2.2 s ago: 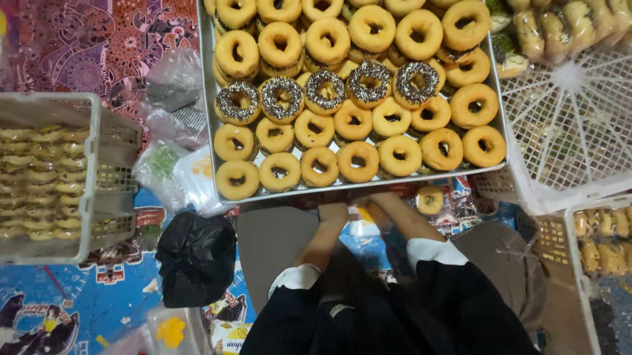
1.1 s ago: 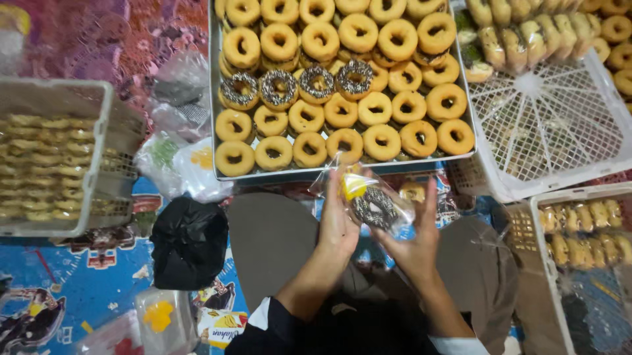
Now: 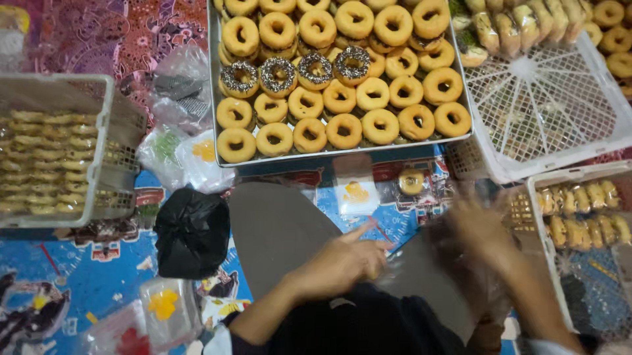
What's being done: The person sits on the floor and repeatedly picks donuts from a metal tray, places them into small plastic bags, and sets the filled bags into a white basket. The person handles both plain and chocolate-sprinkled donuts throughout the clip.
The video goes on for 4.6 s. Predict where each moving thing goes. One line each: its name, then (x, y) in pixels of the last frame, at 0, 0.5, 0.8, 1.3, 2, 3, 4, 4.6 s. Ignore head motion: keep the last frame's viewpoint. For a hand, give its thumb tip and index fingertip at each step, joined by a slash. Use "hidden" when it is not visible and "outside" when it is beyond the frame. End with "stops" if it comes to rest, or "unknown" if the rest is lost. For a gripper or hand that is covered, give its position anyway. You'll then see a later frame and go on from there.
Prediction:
chocolate sprinkle donut: (349, 217) (314, 218) (300, 228) (418, 170) stops
chocolate sprinkle donut: (353, 65) (353, 65) (353, 65) (353, 65) (353, 65) (379, 182) (374, 186) (381, 257)
clear bag with yellow logo: (344, 208) (310, 211) (300, 230) (418, 170) stops
clear bag with yellow logo: hidden hidden hidden hidden (359, 190) (323, 161) (361, 174) (387, 250)
left hand: (377, 257)/(382, 261) (291, 218)/(293, 216) (296, 248)/(295, 239) (343, 194)/(332, 166) (361, 192)/(343, 171) (308, 150)/(326, 138) (373, 179)/(371, 170) (385, 251)/(393, 253)
right hand: (426, 241)/(426, 212) (333, 202)/(326, 206) (320, 229)/(321, 224) (363, 177)/(367, 176) (350, 181)/(354, 185) (372, 205)/(434, 149) (401, 210)/(426, 177) (421, 232)/(423, 219)

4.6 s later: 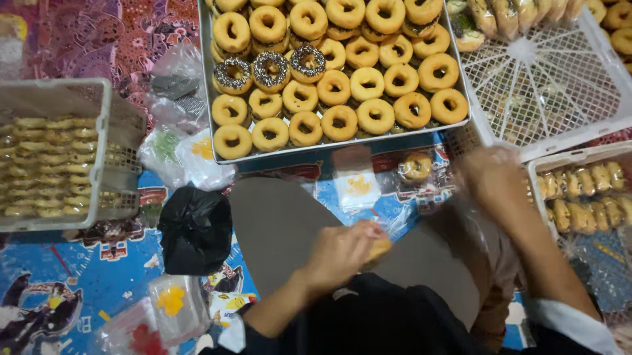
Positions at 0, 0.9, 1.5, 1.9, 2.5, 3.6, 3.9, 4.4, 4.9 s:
chocolate sprinkle donut: (415, 167) (415, 167) (474, 209) (563, 273) hidden hidden hidden hidden hidden
chocolate sprinkle donut: (375, 248) (306, 226) (470, 224) (572, 271) hidden hidden hidden hidden hidden
chocolate sprinkle donut: (307, 63) (307, 63) (307, 63) (307, 63) (307, 63) (348, 164) (369, 165) (380, 222) (384, 201)
clear bag with yellow logo: (381, 240) (306, 228) (466, 222) (568, 272) hidden hidden hidden hidden hidden
clear bag with yellow logo: hidden hidden hidden hidden hidden (290, 146) (353, 154) (382, 207) (385, 193)
left hand: (378, 241)/(387, 243) (300, 240)/(299, 233) (430, 236)/(429, 220) (407, 238)/(410, 226) (339, 193)/(329, 166) (267, 135)/(290, 124) (353, 155)/(355, 147) (374, 195)/(385, 194) (380, 266)/(395, 261)
right hand: (415, 224)/(417, 210) (324, 227)/(323, 223) (466, 234)/(471, 198) (552, 284)/(577, 265) (339, 171)/(335, 159) (345, 175)/(398, 112) (357, 184)/(418, 134) (407, 204)/(400, 188) (390, 279)/(401, 260)

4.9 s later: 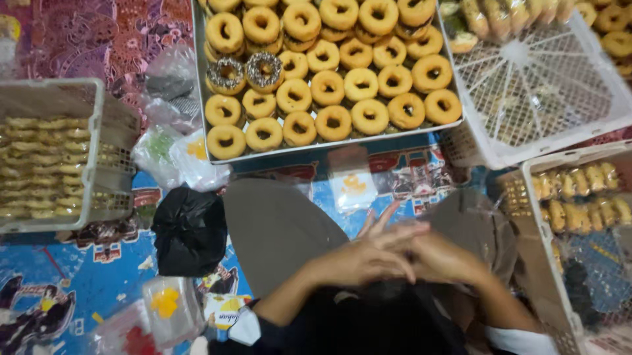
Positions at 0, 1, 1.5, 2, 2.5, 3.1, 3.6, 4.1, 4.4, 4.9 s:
chocolate sprinkle donut: (385, 196) (387, 170) (399, 167) stops
chocolate sprinkle donut: (265, 71) (265, 71) (265, 71) (265, 71) (320, 170) (421, 187) (400, 185) (386, 197) (406, 261) (366, 259)
clear bag with yellow logo: (386, 188) (387, 171) (398, 169) stops
clear bag with yellow logo: hidden hidden hidden (216, 165) (270, 149) (364, 157) (398, 173) (388, 191) (408, 261) (364, 264)
left hand: (387, 260)/(401, 255) (342, 201)/(326, 176) (342, 193)/(329, 171) (218, 166)/(234, 153) (278, 148)/(306, 134) (356, 152)/(368, 136) (371, 153)/(397, 146) (370, 174)/(376, 168) (392, 237)/(402, 235) (344, 219)/(369, 213)
right hand: (395, 273)/(405, 254) (382, 172)/(391, 166) (336, 176)/(335, 171) (277, 121)/(292, 79) (337, 197)/(378, 136) (415, 208)/(475, 159) (398, 197)/(467, 154) (392, 177)/(391, 166) (424, 223)/(421, 212) (371, 240)/(363, 225)

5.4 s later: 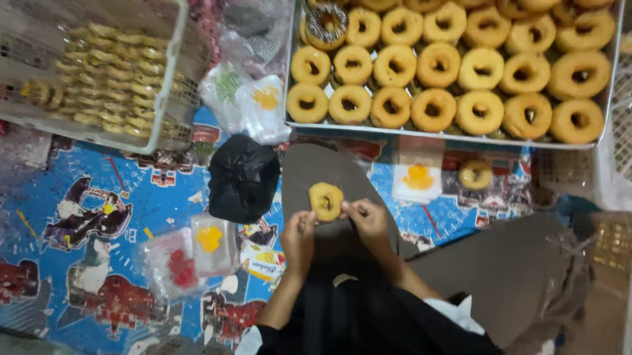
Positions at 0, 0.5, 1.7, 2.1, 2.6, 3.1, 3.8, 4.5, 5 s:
chocolate sprinkle donut: (325, 202) (494, 181) (500, 178) (500, 178) (500, 178) (500, 178) (500, 178) (539, 237) outside
chocolate sprinkle donut: (326, 25) (326, 25) (373, 117) (419, 183) (477, 214) (402, 207) (333, 201) (537, 254) outside
clear bag with yellow logo: (325, 204) (495, 181) (500, 178) (500, 178) (500, 178) (500, 178) (500, 178) hidden hidden
clear bag with yellow logo: hidden hidden (303, 125) (413, 158) (477, 202) (401, 203) (333, 203) (538, 251) outside
left hand: (315, 210)/(313, 208) (410, 187)/(399, 157) (285, 122)/(305, 105) (396, 148)/(400, 131) (470, 198)/(474, 184) (461, 298)/(464, 303) (325, 218)/(319, 208) (492, 250)/(499, 229) (448, 248)/(455, 235)
right hand: (346, 205)/(347, 207) (479, 162)/(482, 159) (363, 142)/(435, 66) (429, 203)/(520, 157) (504, 202)/(503, 189) (503, 285)/(512, 245) (358, 209)/(358, 206) (536, 260)/(524, 230) outside

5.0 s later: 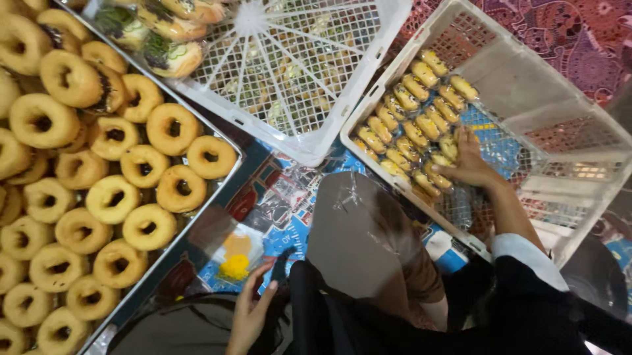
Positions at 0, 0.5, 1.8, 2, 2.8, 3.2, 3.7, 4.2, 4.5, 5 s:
golden donut with chocolate side: (211, 157) (211, 157) (211, 157) (211, 157) (211, 157) (203, 163) (199, 160) (230, 308) (227, 297) outside
clear bag with yellow logo: hidden hidden hidden (194, 270) (144, 337) outside (109, 302) (185, 301) (211, 310) outside
left hand: (271, 287)/(269, 268) (194, 296)/(193, 286) (207, 253)/(196, 254) (225, 263)/(193, 243) (161, 309)/(155, 291) outside/(100, 335) (90, 270)/(110, 234) (203, 284)/(200, 252) (230, 277)/(237, 254) (254, 337)/(267, 327)
right hand: (444, 160)/(464, 126) (364, 152)/(368, 153) (235, 271)/(214, 237) (213, 251)/(206, 237) (207, 311)/(173, 302) (211, 169)/(203, 156) (221, 170)/(224, 158) (258, 277)/(244, 253) (249, 323)/(246, 282) (274, 335)/(254, 331)

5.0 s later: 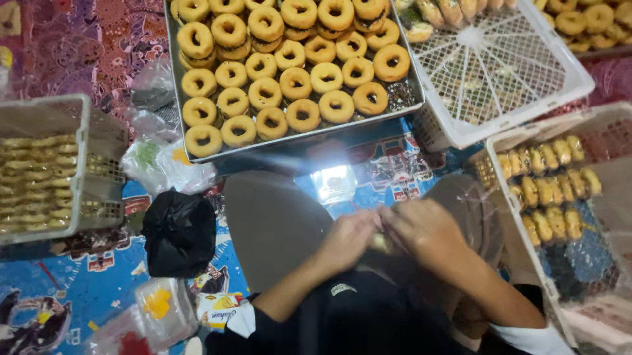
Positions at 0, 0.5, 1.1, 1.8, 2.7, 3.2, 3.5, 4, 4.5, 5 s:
golden donut with chocolate side: (380, 240) (335, 231) (296, 220) (386, 148) stops
golden donut with chocolate side: (370, 99) (370, 99) (370, 99) (370, 99) (388, 164) (365, 186) (343, 163) (355, 222) (340, 241) (332, 229)
clear bag with yellow logo: (380, 237) (335, 231) (296, 220) (387, 148) stops
clear bag with yellow logo: hidden hidden hidden (333, 193) (315, 142) (354, 158) (338, 154) (356, 218) (343, 238) (331, 228)
left hand: (375, 219)/(383, 222) (320, 208)/(343, 202) (291, 241)/(290, 231) (332, 189)/(315, 162) (295, 126)/(317, 119) (362, 163)/(365, 148) (349, 163)/(358, 156) (351, 204)/(361, 206) (333, 224)/(346, 227) (318, 213)/(329, 216)
right hand: (398, 223)/(391, 208) (339, 240)/(338, 233) (315, 217)/(315, 218) (320, 180)/(318, 176) (404, 156)/(391, 143) (382, 182)/(374, 164) (367, 178)/(385, 146) (366, 208)/(358, 194) (530, 73)/(572, 57) (544, 106)/(589, 108)

